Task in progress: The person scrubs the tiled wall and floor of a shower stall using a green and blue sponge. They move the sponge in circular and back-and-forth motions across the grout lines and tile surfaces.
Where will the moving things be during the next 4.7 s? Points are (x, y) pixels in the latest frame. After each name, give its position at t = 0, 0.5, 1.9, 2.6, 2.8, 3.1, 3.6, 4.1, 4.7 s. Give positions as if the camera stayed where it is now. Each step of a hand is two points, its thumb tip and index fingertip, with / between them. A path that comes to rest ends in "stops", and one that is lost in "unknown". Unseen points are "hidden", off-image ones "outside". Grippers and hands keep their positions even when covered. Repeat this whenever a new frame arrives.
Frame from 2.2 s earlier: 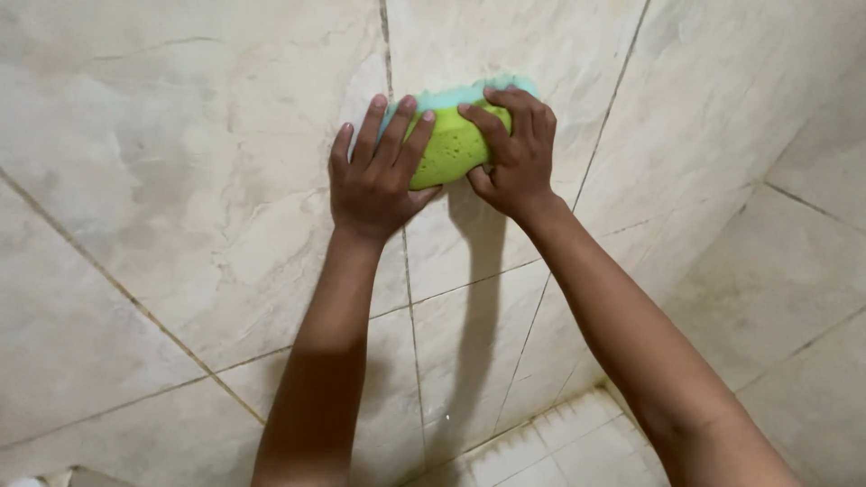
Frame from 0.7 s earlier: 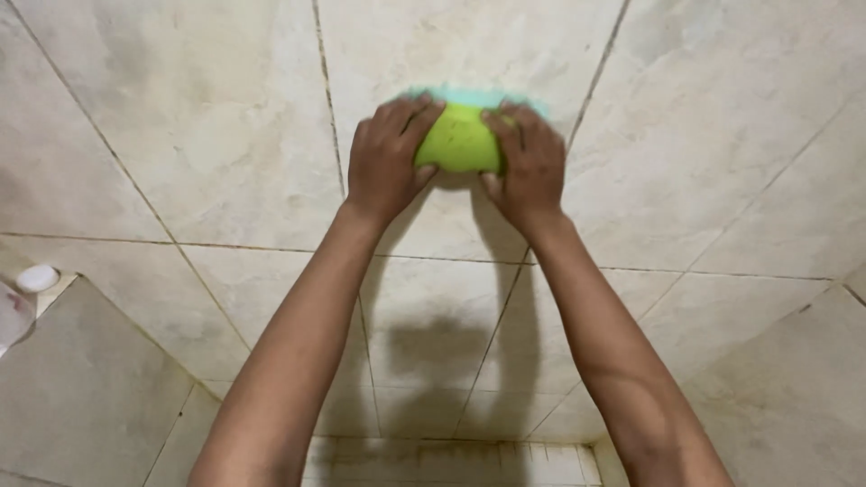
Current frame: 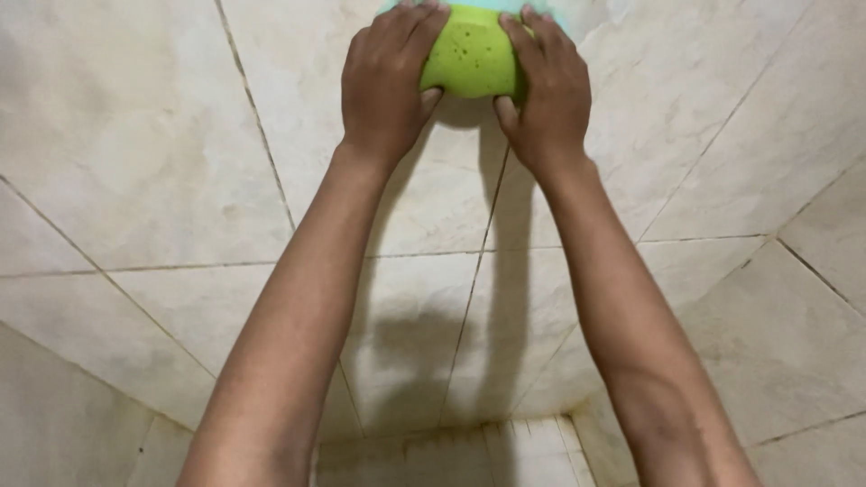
green and blue sponge: (470, 45) (459, 133) (399, 101) (406, 249) (430, 192) (501, 67) (504, 175) (511, 128) (486, 249)
left hand: (440, 84)/(447, 11) (439, 156)/(435, 109) unknown
right hand: (502, 96)/(505, 21) (491, 157)/(488, 113) (440, 120)/(446, 91) (445, 280)/(431, 229) (473, 230)/(467, 174) (547, 105)/(549, 40) (534, 208)/(540, 148) (542, 185)/(549, 116) (510, 286)/(517, 235)

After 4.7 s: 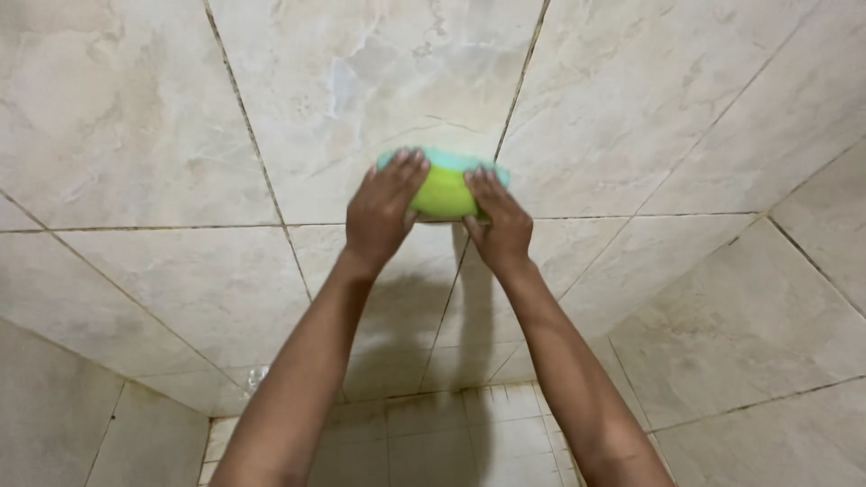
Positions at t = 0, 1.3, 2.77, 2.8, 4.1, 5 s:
green and blue sponge: (444, 184) (422, 153) (448, 106) (449, 107) (430, 190) (418, 234)
left hand: (416, 201)/(428, 164) (394, 179)/(394, 142) (407, 135)/(437, 79) (409, 139)/(439, 81) (402, 222)/(420, 181) (392, 242)/(413, 217)
right hand: (465, 216)/(468, 171) (459, 172)/(449, 138) (477, 133)/(474, 68) (476, 135)/(471, 73) (458, 205)/(439, 173) (444, 249)/(421, 220)

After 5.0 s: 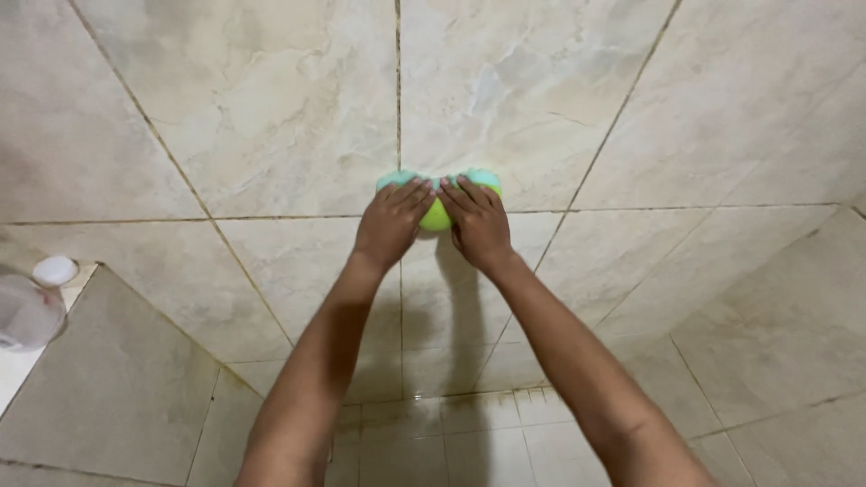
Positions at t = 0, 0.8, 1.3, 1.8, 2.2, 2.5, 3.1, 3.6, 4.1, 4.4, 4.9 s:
green and blue sponge: (436, 200) (448, 155) (450, 225) (478, 103) (474, 151) (472, 214) (511, 146) (504, 171) (493, 242) (474, 147) (428, 189)
left hand: (413, 208)/(432, 185) (417, 169)/(442, 142) (426, 239)/(444, 219) (442, 134)/(466, 94) (445, 166)/(466, 140) (445, 225)/(466, 203) (465, 174)/(501, 133) (477, 185)/(501, 160) (464, 253)/(485, 232) (428, 179)/(462, 137) (387, 206)/(420, 170)
right hand: (459, 214)/(439, 187) (472, 175)/(454, 141) (469, 246)/(455, 215) (510, 138)/(492, 86) (500, 179)/(483, 140) (494, 235)/(482, 199) (549, 169)/(527, 127) (524, 200)/(517, 161) (514, 259)/(502, 226) (509, 181)/(492, 130) (466, 210)/(441, 171)

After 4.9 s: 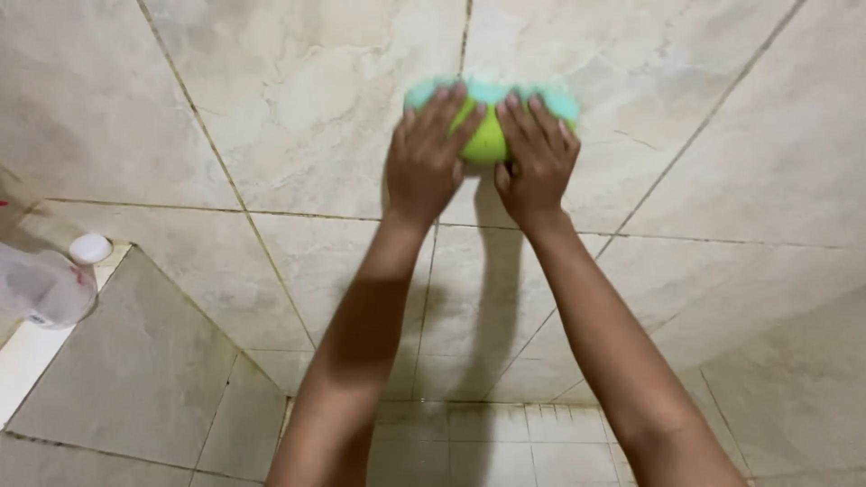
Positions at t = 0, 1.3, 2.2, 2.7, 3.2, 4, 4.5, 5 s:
green and blue sponge: (486, 123) (436, 69) (423, 209) (406, 205) (388, 109) (406, 115) (414, 117) (418, 129)
left hand: (443, 141)/(481, 102) (391, 110)/(410, 34) (395, 229)/(407, 191) (375, 228)/(384, 181) (340, 145)/(359, 77) (385, 129)/(379, 92) (400, 128)/(387, 94) (399, 140)/(393, 104)
right hand: (520, 147)/(501, 105) (490, 105)/(456, 44) (454, 222)/(429, 194) (446, 224)/(419, 183) (432, 135)/(400, 81) (441, 137)/(419, 94) (448, 137)/(426, 97) (446, 150)/(430, 106)

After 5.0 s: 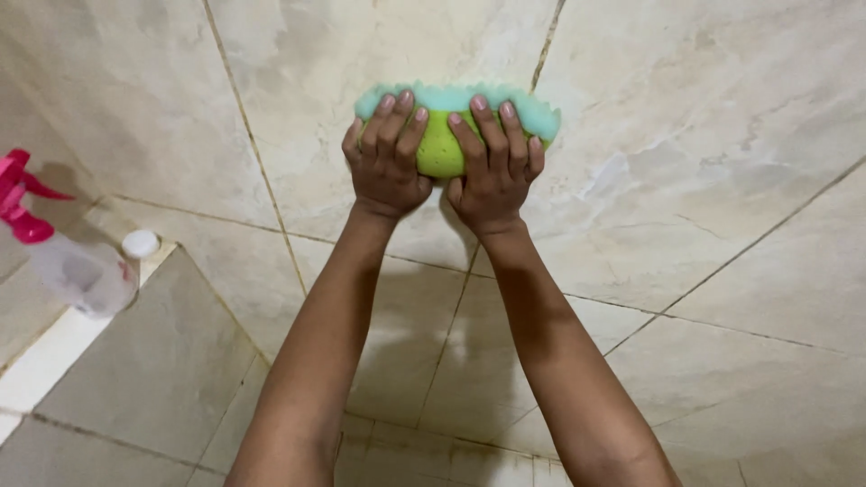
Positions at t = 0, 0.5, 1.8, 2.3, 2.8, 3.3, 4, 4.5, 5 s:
green and blue sponge: (444, 133) (428, 128) (342, 103) (380, 208) (387, 75) (407, 183) (391, 169) (399, 227) (400, 279)
left hand: (426, 142)/(422, 108) (412, 150)/(405, 104) (302, 127)/(312, 73) (342, 214)/(359, 181) (343, 96)/(358, 48) (367, 203)/(384, 164) (356, 208)/(360, 148) (377, 249)/(379, 207) (381, 301)/(377, 259)
right hand: (468, 153)/(456, 111) (454, 143)/(447, 98) (380, 148)/(352, 85) (415, 229)/(393, 184) (447, 105)/(408, 51) (434, 216)/(425, 170) (447, 210)/(416, 154) (427, 261)/(408, 218) (434, 304)/(416, 262)

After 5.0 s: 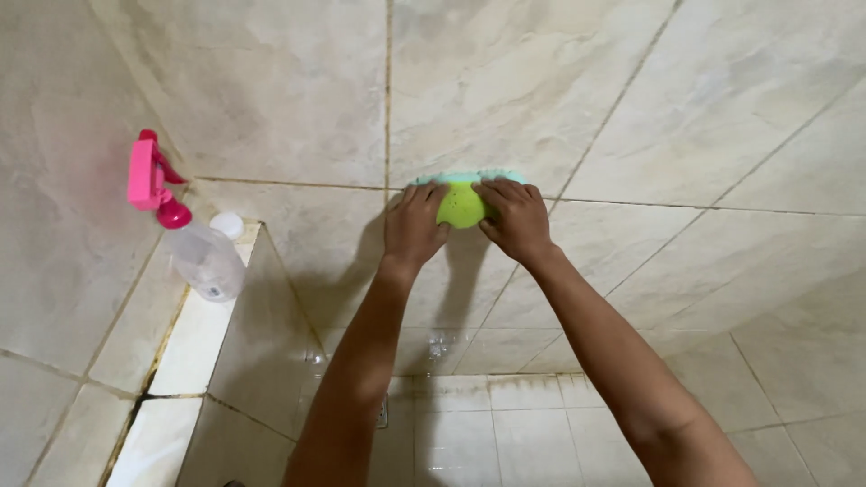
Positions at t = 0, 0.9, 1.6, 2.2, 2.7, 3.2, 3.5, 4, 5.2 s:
green and blue sponge: (461, 200) (549, 88) (495, 146) (483, 184) (531, 82) (515, 153) (504, 187) (512, 117) (484, 245)
left hand: (444, 222)/(446, 184) (513, 115)/(537, 67) (468, 161)/(485, 131) (454, 207)/(472, 160) (491, 107)/(520, 54) (480, 172)/(509, 133) (473, 201)/(496, 167) (474, 133)/(502, 96) (453, 256)/(472, 232)
right hand: (485, 219)/(477, 183) (562, 115)/(569, 71) (510, 166)/(512, 133) (504, 209)/(503, 166) (548, 116)/(552, 64) (526, 186)/(532, 142) (521, 211)/(520, 171) (531, 152)/(536, 101) (494, 271)/(497, 233)

